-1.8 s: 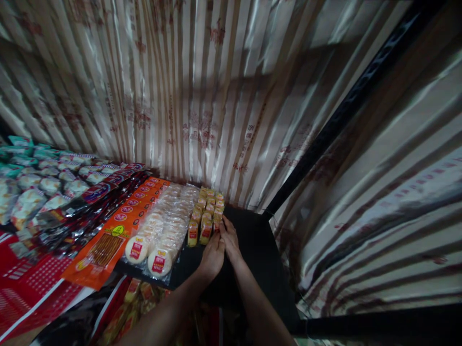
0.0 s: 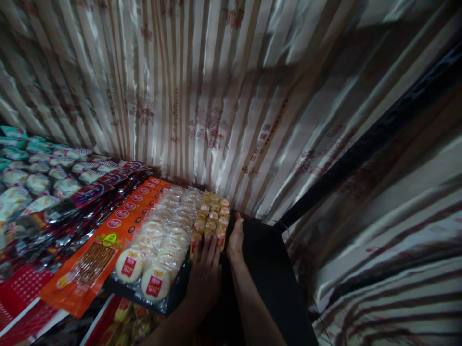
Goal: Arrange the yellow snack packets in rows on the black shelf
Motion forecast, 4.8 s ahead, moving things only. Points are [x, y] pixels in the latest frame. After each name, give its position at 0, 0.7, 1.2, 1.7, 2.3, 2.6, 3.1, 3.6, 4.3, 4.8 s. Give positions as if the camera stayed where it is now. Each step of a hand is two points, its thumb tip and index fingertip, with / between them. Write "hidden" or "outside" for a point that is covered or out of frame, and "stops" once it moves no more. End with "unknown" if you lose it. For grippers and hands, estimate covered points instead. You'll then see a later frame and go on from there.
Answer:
yellow snack packet: hidden hidden hidden hidden hidden hidden hidden outside [220, 278] [218, 248]
left hand: [218, 264]/[222, 243] [197, 280]/[199, 257] [198, 280]/[202, 261] outside unknown

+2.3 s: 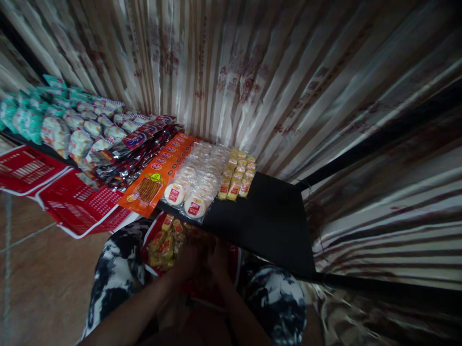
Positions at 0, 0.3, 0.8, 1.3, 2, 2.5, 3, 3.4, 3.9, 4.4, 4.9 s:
yellow snack packet: hidden hidden hidden [212, 248] [246, 213] [244, 195] stops
yellow snack packet: hidden hidden hidden hidden hidden hidden hidden hidden [171, 247] [209, 243] [242, 219]
right hand: [212, 247]/[212, 238] [216, 240]/[210, 233] [207, 254]/[207, 242] [216, 260]/[211, 254] [250, 221]/[247, 218] [250, 200]/[250, 199] [253, 205]/[253, 202] [188, 256]/[183, 251] [177, 253]/[173, 244] [221, 251]/[223, 236] [246, 220]/[246, 216]

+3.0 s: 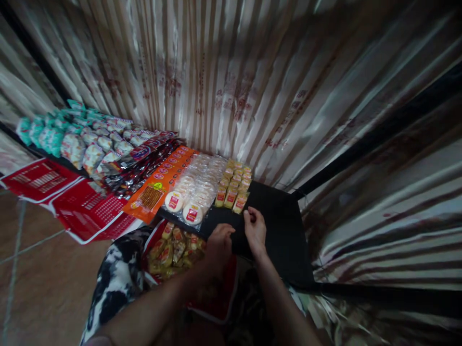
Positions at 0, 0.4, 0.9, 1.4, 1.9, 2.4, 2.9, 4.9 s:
yellow snack packet: hidden hidden [170, 254] [205, 248] [236, 225] [221, 204] stops
left hand: [226, 236]/[235, 232] [168, 254]/[171, 249] [163, 253]/[168, 244] [200, 251]/[199, 245] [220, 238]/[225, 227] [218, 226]/[222, 212] [212, 233]/[221, 227] [183, 261]/[184, 252]
right hand: [247, 212]/[248, 210] [186, 261]/[181, 257] [176, 260]/[172, 251] [215, 254]/[218, 241] [240, 226]/[241, 222] [225, 206]/[226, 203] [225, 221]/[220, 214] unknown

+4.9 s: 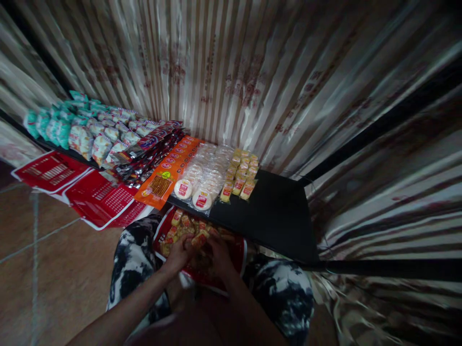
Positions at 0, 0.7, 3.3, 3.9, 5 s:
yellow snack packet: [199, 239] [232, 224] [237, 195] stops
yellow snack packet: hidden hidden [174, 223] [229, 232] [264, 171]
left hand: [195, 244]/[194, 236] [224, 223]/[228, 209] [173, 232]/[169, 220] [231, 239]/[228, 226] unknown

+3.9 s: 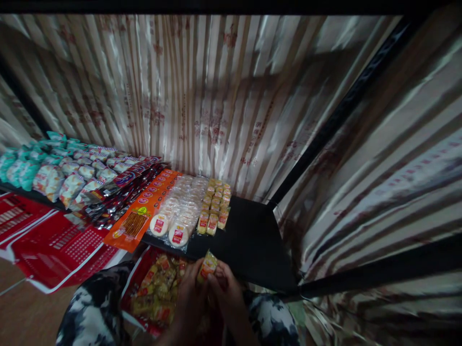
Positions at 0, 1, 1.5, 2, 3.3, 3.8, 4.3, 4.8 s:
yellow snack packet: [207, 267] [239, 194] [236, 191] stops
yellow snack packet: hidden hidden hidden hidden [176, 275] [218, 248] [240, 208] [235, 199]
right hand: [210, 273]/[210, 261] [243, 197]/[243, 198] [239, 199]/[238, 197] [238, 211]/[238, 209] [178, 280]/[178, 279] [220, 256]/[219, 249] [242, 211]/[242, 211] [238, 202]/[239, 203]

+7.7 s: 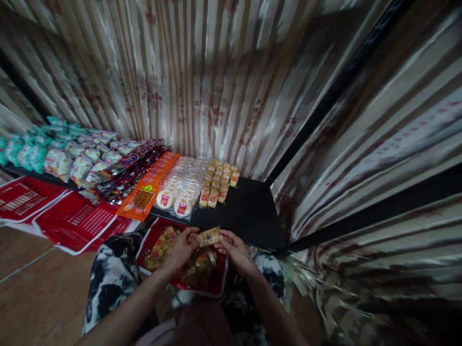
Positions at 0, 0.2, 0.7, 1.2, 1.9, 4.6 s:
yellow snack packet: [209, 236] [220, 234] [228, 232] [236, 220] [237, 185] [233, 184]
left hand: [198, 240]/[200, 233] [209, 244]/[215, 236] [214, 246]/[224, 239] [226, 218]/[238, 211] [243, 196]/[241, 190] [192, 239]/[193, 235]
right hand: [218, 236]/[218, 233] [232, 228]/[227, 225] [241, 225]/[233, 224] [238, 225]/[236, 217] [240, 189]/[239, 188] unknown

